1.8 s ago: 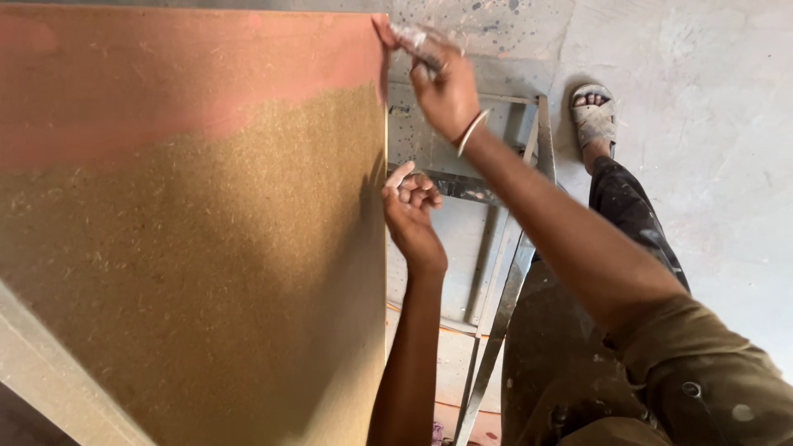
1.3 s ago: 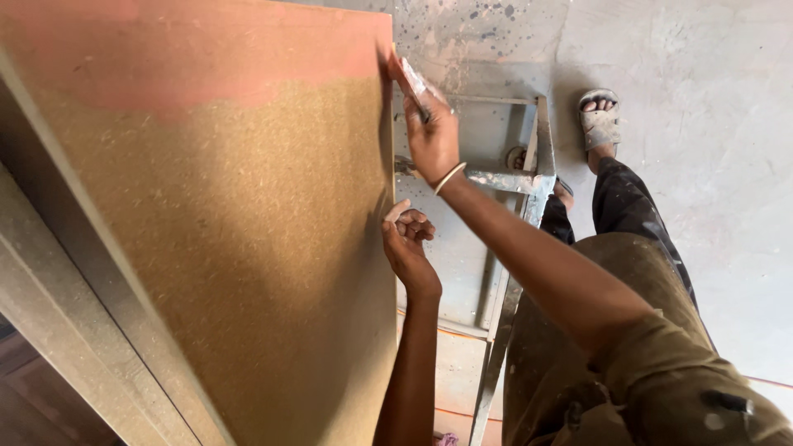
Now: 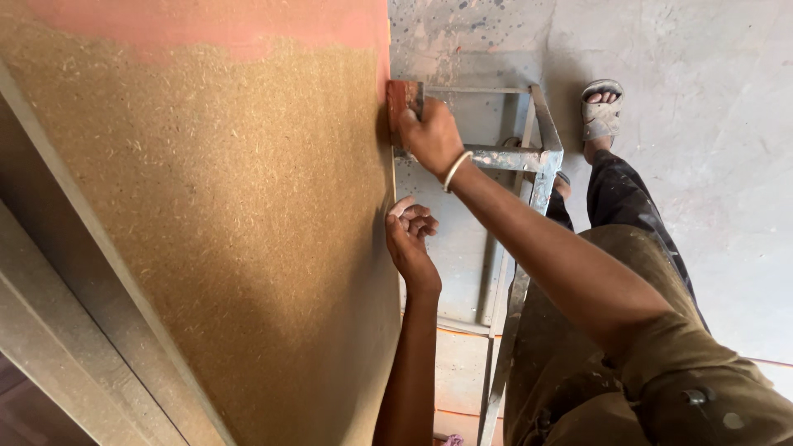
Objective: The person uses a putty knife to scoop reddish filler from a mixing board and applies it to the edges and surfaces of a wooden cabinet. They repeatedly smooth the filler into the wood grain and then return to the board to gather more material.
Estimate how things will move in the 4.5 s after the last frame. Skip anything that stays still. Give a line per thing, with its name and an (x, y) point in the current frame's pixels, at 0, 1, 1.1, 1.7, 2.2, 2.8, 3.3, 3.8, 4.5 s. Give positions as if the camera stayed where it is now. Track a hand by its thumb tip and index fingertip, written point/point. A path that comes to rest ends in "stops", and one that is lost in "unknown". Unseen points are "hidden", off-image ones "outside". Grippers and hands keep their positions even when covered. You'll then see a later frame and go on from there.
flat putty knife coated in reddish filler: (405, 107) (423, 150) (417, 153) (416, 175) (419, 71) (427, 128) (408, 219) (411, 213) (416, 177)
left hand: (389, 216)/(413, 198) (394, 222)/(416, 206) (394, 223)/(416, 207) (396, 231)/(419, 215) (413, 224)/(436, 209) (410, 221)/(433, 208) (401, 261)/(422, 244) (410, 273)/(426, 256) (417, 294)/(436, 278)
right hand: (406, 115)/(406, 131) (432, 157)/(431, 164) (421, 160)/(424, 173) (421, 185)/(417, 186) (430, 82)/(420, 67) (440, 138)/(438, 145) (421, 230)/(396, 204) (419, 227)/(401, 205) (425, 189)/(414, 170)

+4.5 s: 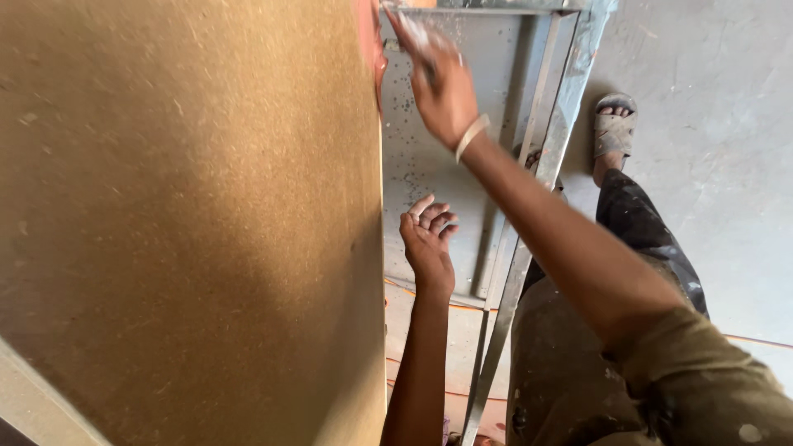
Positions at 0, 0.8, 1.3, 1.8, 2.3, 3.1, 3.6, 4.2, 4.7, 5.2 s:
flat putty knife coated in reddish filler: (411, 41) (394, 135) (398, 156) (390, 204) (401, 206) (407, 179) (413, 251) (421, 241) (467, 297) (467, 282)
left hand: (405, 216)/(431, 200) (405, 213)/(426, 214) (399, 218)/(422, 209) (409, 248)/(428, 232) (410, 285)/(432, 264) (410, 289)/(433, 273) (402, 319)/(422, 302) (418, 308)/(441, 296) (445, 345)/(465, 323) (452, 369)/(469, 346)
right hand: (423, 63)/(409, 27) (408, 149)/(391, 122) (407, 173)/(374, 153) (400, 222)/(390, 198) (407, 219)/(385, 207) (411, 192)/(399, 174) (416, 262)/(401, 246) (425, 246)/(404, 236) (463, 309)/(458, 298) (473, 287)/(464, 280)

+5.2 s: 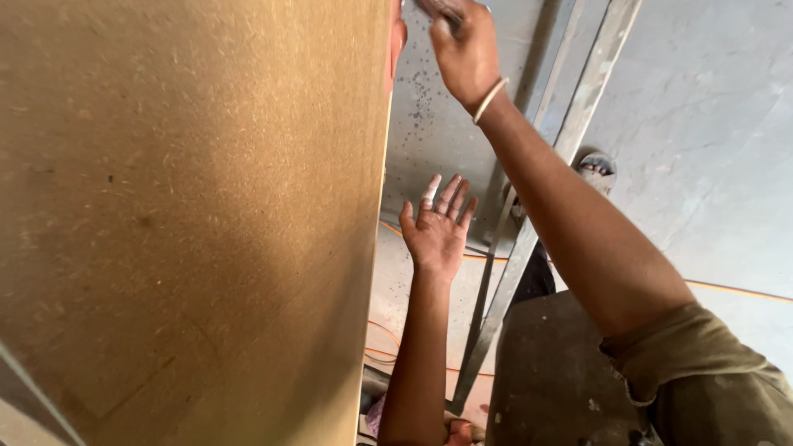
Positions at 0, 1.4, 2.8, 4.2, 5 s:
flat putty knife coated in reddish filler: (439, 7) (405, 217) (433, 266) hidden hidden
left hand: (407, 203)/(438, 181) (395, 242)/(420, 220) (376, 280)/(406, 258) unknown
right hand: (446, 21)/(434, 5) (419, 229)/(393, 210) (460, 273)/(440, 256) unknown

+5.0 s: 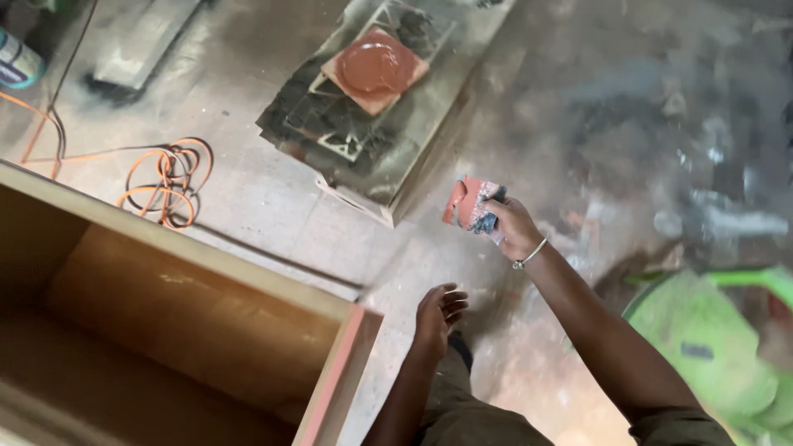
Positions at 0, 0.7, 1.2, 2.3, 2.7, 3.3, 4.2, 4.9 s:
flat putty knife coated in reddish filler: (475, 206) (410, 76) (400, 74) (411, 82) (407, 90) (412, 82) (442, 69) outside
left hand: (439, 291)/(454, 287) (406, 131)/(417, 124) (374, 123)/(383, 116) (388, 130)/(397, 122) (391, 125)/(400, 117) (395, 130)/(405, 122) (402, 161)/(418, 151) (420, 429)/(439, 415)
right hand: (485, 202)/(476, 197) (416, 80)/(412, 81) (407, 82)/(399, 80) (419, 75)/(404, 76) (410, 88)/(403, 87) (420, 81)/(414, 82) (444, 64)/(433, 52) outside

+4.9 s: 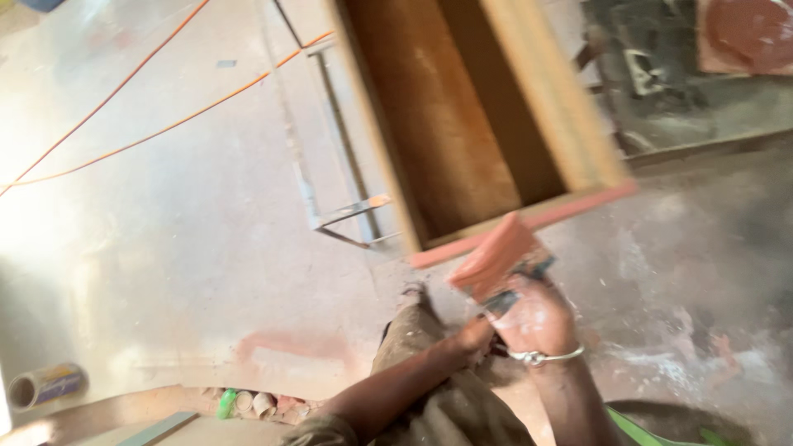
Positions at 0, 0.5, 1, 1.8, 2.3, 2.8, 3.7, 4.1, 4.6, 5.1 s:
flat putty knife coated in reddish filler: (502, 264) (206, 155) (208, 12) outside outside outside outside outside outside outside
left hand: (505, 311)/(520, 319) (233, 211)/(244, 216) (150, 10)/(173, 13) outside outside outside outside outside outside outside
right hand: (518, 280)/(505, 253) (217, 165)/(216, 157) (212, 14)/(219, 7) outside outside outside outside outside outside outside

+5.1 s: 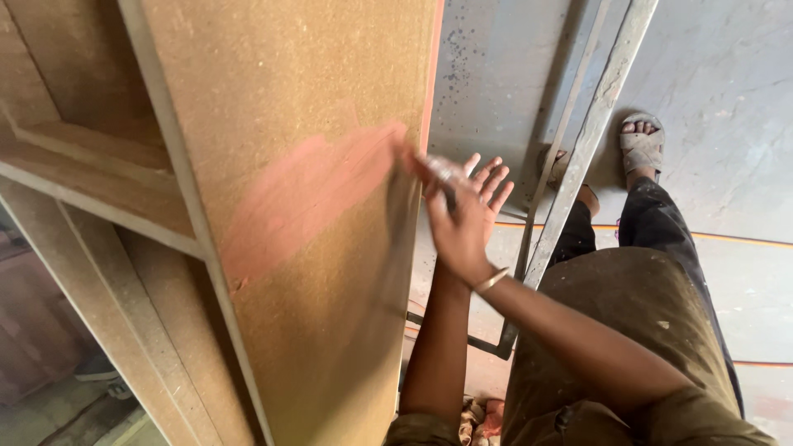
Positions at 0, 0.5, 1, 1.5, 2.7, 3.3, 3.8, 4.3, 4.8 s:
flat putty knife coated in reddish filler: (428, 172) (444, 150) (434, 180) (432, 177) (446, 134) (384, 193) (428, 139) (397, 159) (407, 146)
left hand: (448, 177)/(478, 158) (456, 183)/(482, 169) (460, 179)/(477, 162) (460, 184)/(481, 166) (442, 191)/(471, 172) (448, 189)/(477, 171) (456, 190)/(477, 170) (437, 182)/(472, 157) (451, 193)/(474, 168)
right hand: (427, 187)/(420, 170) (468, 175)/(483, 152) (441, 199)/(435, 173) (440, 183)/(424, 167) (453, 146)/(448, 157) (403, 223)/(371, 184) (431, 155)/(421, 166) (395, 217)/(384, 177) (404, 158)/(393, 146)

